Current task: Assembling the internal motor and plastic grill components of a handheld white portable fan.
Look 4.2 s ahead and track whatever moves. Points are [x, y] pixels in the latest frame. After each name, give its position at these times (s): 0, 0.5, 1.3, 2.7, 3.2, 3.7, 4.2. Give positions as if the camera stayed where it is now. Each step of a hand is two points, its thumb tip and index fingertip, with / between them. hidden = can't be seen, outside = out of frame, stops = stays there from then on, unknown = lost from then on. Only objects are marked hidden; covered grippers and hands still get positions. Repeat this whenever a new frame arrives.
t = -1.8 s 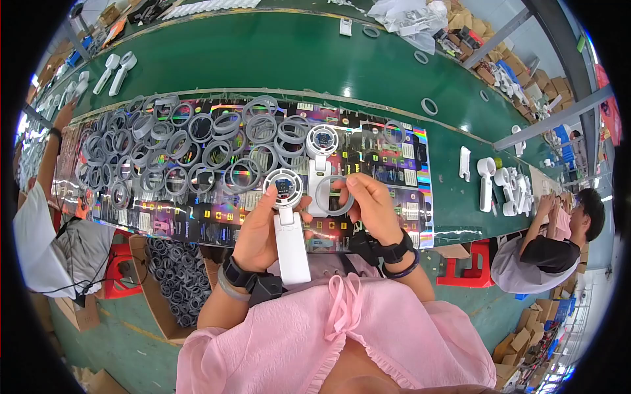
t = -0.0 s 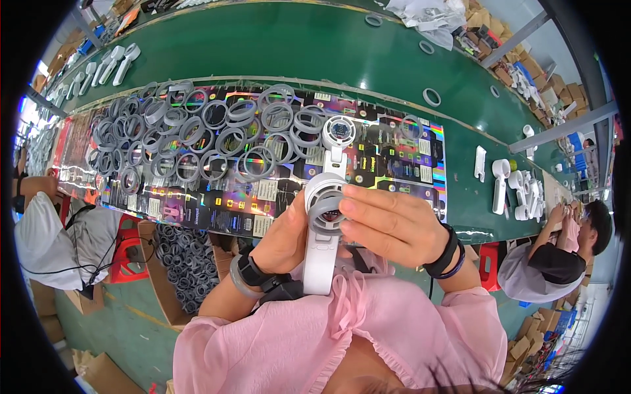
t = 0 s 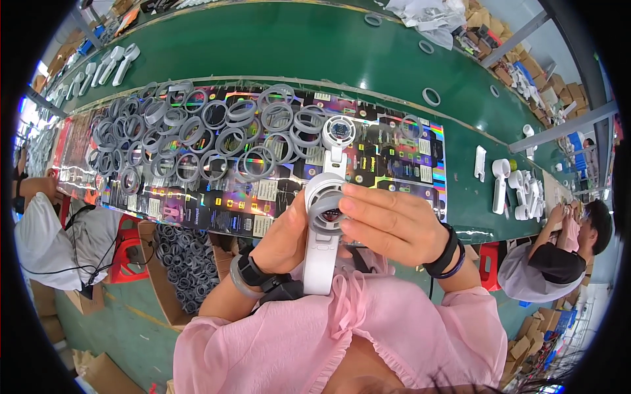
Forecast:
white handheld fan: [321, 236] [323, 231] [322, 213] [343, 177] [346, 154] [358, 61] [345, 63]
gray plastic ring: [329, 211] [334, 206] hidden [356, 142] [351, 113] [363, 42] [347, 43]
gray plastic ring: [431, 97] [431, 97] [431, 97] [431, 97] [431, 97] [411, 89] [391, 82]
left hand: [290, 201]/[333, 182] [338, 227]/[329, 179] [346, 203]/[334, 154] [345, 183]/[364, 183] [331, 170]/[341, 159] [272, 166]/[282, 157] [240, 217]/[235, 210]
right hand: [361, 237]/[349, 220] [362, 223]/[349, 203] [356, 168]/[346, 177] [384, 177]/[367, 186] [360, 199]/[347, 206] [363, 72]/[363, 89] [387, 92]/[397, 88]

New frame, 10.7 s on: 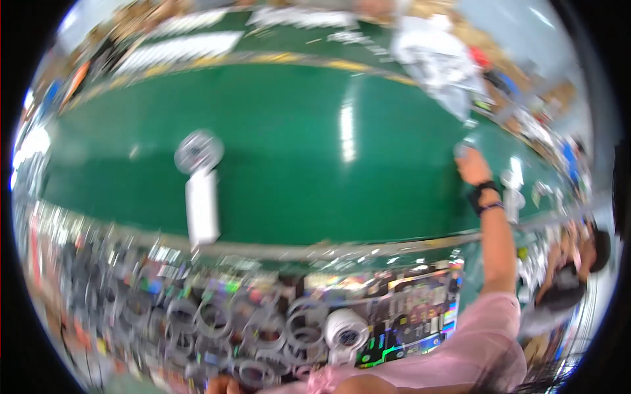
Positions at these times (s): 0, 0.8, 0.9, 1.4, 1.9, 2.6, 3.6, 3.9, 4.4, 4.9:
gray plastic ring: [463, 152] [168, 336] [180, 348] hidden hidden hidden hidden hidden hidden hidden
right hand: [460, 161]/[466, 152] [191, 344]/[176, 339] [197, 351]/[178, 347] outside/[289, 386] outside outside [342, 387]/[335, 384] [343, 383]/[336, 380] [324, 388]/[324, 383] [329, 383]/[324, 380]

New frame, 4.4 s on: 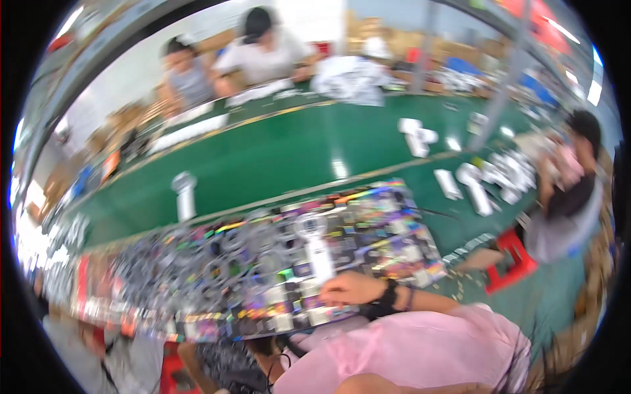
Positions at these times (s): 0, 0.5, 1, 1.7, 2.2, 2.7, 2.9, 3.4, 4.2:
white handheld fan: [317, 251] [317, 251] [317, 251] [317, 251] [317, 251] [317, 251] [317, 251] [330, 248] [440, 219]
left hand: [242, 359]/[226, 348] [297, 348]/[275, 334] [286, 382]/[253, 373] outside outside [317, 305]/[322, 298] [320, 291]/[322, 277] [321, 284]/[317, 261] [345, 273]/[352, 263]
right hand: [324, 297]/[328, 302] [327, 292]/[327, 298] [327, 291]/[326, 297] [327, 290]/[325, 295] [337, 295]/[337, 298] [423, 302]/[421, 307] [435, 307]/[433, 313] [345, 282]/[346, 259] [441, 243]/[453, 222]

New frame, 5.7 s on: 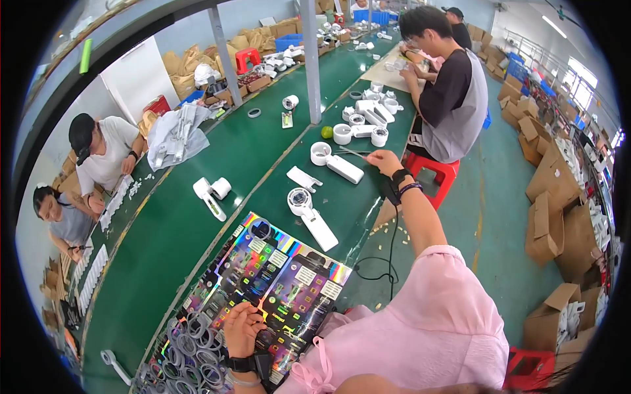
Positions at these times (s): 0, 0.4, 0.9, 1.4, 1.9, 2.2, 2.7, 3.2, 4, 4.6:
white handheld fan: [312, 218] [312, 218] [312, 218] [309, 222] [291, 240] [257, 322] [262, 348] [267, 354] [267, 352] [281, 347]
thin screwdriver with clear red handle: [361, 156] [369, 153] [369, 150] [375, 181] [381, 212] [306, 292] [241, 370] [238, 379] [241, 369] [258, 353]
left hand: [243, 312]/[248, 304] [241, 313]/[246, 303] [241, 313]/[246, 304] [313, 221]/[281, 221] [289, 229]/[295, 226] [230, 313]/[253, 296] [228, 363]/[243, 326] [236, 374]/[244, 328] [239, 367]/[256, 344] [256, 354]/[268, 337]
right hand: [367, 159]/[368, 159] [372, 154]/[371, 157] [376, 152]/[371, 158] [378, 183]/[374, 189] [395, 204]/[389, 204] [336, 276]/[337, 263] [280, 349]/[275, 342] [276, 366]/[277, 359] [270, 363]/[264, 356] [287, 344]/[285, 337]

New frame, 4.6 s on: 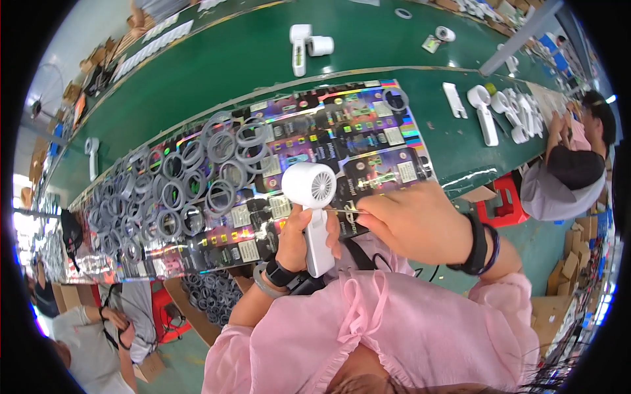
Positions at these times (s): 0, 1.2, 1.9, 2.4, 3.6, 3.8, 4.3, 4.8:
white handheld fan: [314, 219] [319, 218] [317, 218] [317, 218] [309, 210] [307, 209] [309, 201] [314, 199]
thin screwdriver with clear red handle: [355, 211] [336, 202] [339, 204] [334, 203] [333, 200] [334, 191] [335, 184] [336, 183]
left hand: [305, 209]/[327, 199] [309, 204]/[328, 205] [307, 203]/[327, 204] [307, 203]/[328, 204] [309, 205]/[316, 187] [305, 202]/[313, 186] [309, 196]/[313, 174] [309, 188]/[322, 176]
right hand: [368, 222]/[371, 213] [357, 215]/[369, 206] [350, 209]/[363, 207] [351, 202]/[360, 202] [345, 207]/[347, 209] [351, 201]/[353, 195] [350, 184]/[352, 183] [355, 183]/[346, 173]

